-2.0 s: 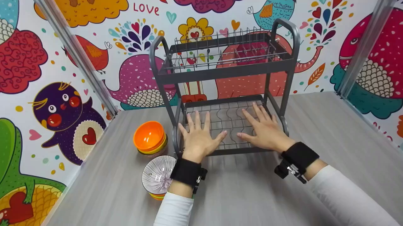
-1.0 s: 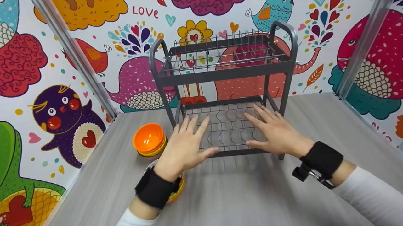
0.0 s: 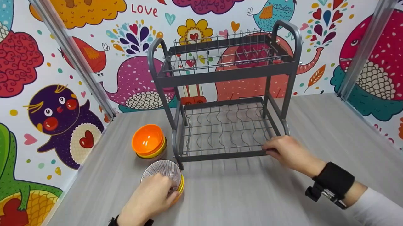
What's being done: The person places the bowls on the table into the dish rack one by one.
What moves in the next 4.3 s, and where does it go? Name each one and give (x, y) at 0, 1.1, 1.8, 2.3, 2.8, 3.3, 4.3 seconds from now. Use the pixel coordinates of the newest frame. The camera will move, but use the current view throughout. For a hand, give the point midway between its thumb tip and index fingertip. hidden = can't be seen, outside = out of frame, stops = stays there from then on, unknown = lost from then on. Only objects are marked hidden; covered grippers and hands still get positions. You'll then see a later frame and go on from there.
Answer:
white ribbed bowl: (161, 174) (161, 173) (162, 175) (169, 160) (210, 154) (226, 157) (230, 104)
left hand: (174, 198) (174, 198) (170, 196) (177, 184) (213, 178) (225, 180) (224, 151)
right hand: (264, 153) (265, 154) (265, 154) (263, 153) (241, 161) (240, 173) (240, 110)

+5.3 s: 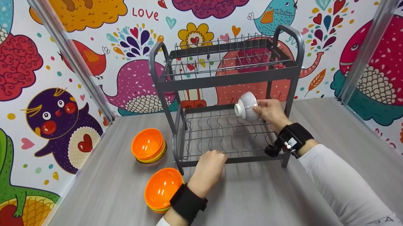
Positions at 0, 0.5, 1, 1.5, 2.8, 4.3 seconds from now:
left hand: (219, 165) (219, 165) (219, 164) (219, 164) (220, 164) (178, 191)
right hand: (252, 108) (255, 111) (254, 111) (255, 112) (248, 125) (261, 162)

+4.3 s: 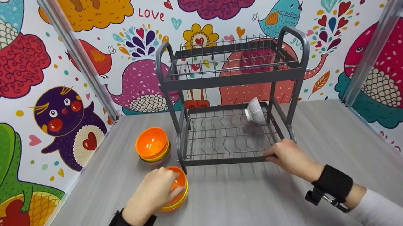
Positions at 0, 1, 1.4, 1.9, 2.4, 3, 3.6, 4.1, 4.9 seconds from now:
orange plastic bowl: (174, 183) (172, 183) (174, 174) (202, 165) (219, 166) (224, 166) (227, 160) (234, 134) (221, 106)
left hand: (182, 189) (178, 206) (181, 200) (200, 193) (213, 192) (219, 191) (223, 182) (209, 163) (197, 163)
right hand: (265, 162) (265, 162) (265, 163) (265, 163) (250, 162) (239, 179) (243, 175) (246, 151) (229, 113)

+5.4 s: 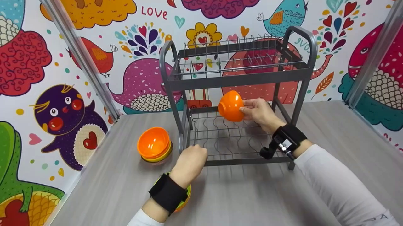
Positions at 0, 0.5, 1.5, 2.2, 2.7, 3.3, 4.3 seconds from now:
orange plastic bowl: (231, 106) (236, 112) stops
left hand: (201, 162) (201, 161) (201, 161) (201, 161) (201, 162) (200, 162) (174, 174)
right hand: (238, 109) (242, 114) (242, 116) (241, 118) (248, 124) (269, 161) (272, 161)

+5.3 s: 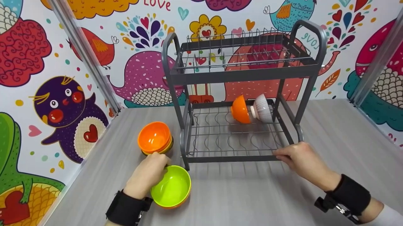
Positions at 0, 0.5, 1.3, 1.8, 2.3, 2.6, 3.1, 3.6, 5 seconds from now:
lime green plastic bowl: (171, 186) (170, 188) (173, 177) (194, 169) (215, 171) (217, 174) (220, 171) (225, 141) (219, 105)
left hand: (166, 172) (169, 170) (169, 161) (191, 151) (212, 154) (215, 159) (217, 154) (209, 160) (206, 161)
right hand: (275, 159) (275, 159) (275, 159) (274, 160) (244, 173) (232, 188) (237, 185) (238, 155) (225, 107)

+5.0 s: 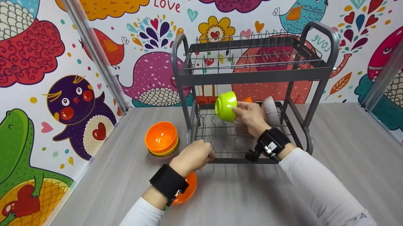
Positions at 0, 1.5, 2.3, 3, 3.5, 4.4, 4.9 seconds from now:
left hand: (212, 162) (214, 161) (214, 161) (214, 161) (214, 161) (211, 164) (185, 166)
right hand: (232, 109) (229, 112) (230, 113) (239, 125) (255, 159) (261, 163) (262, 163)

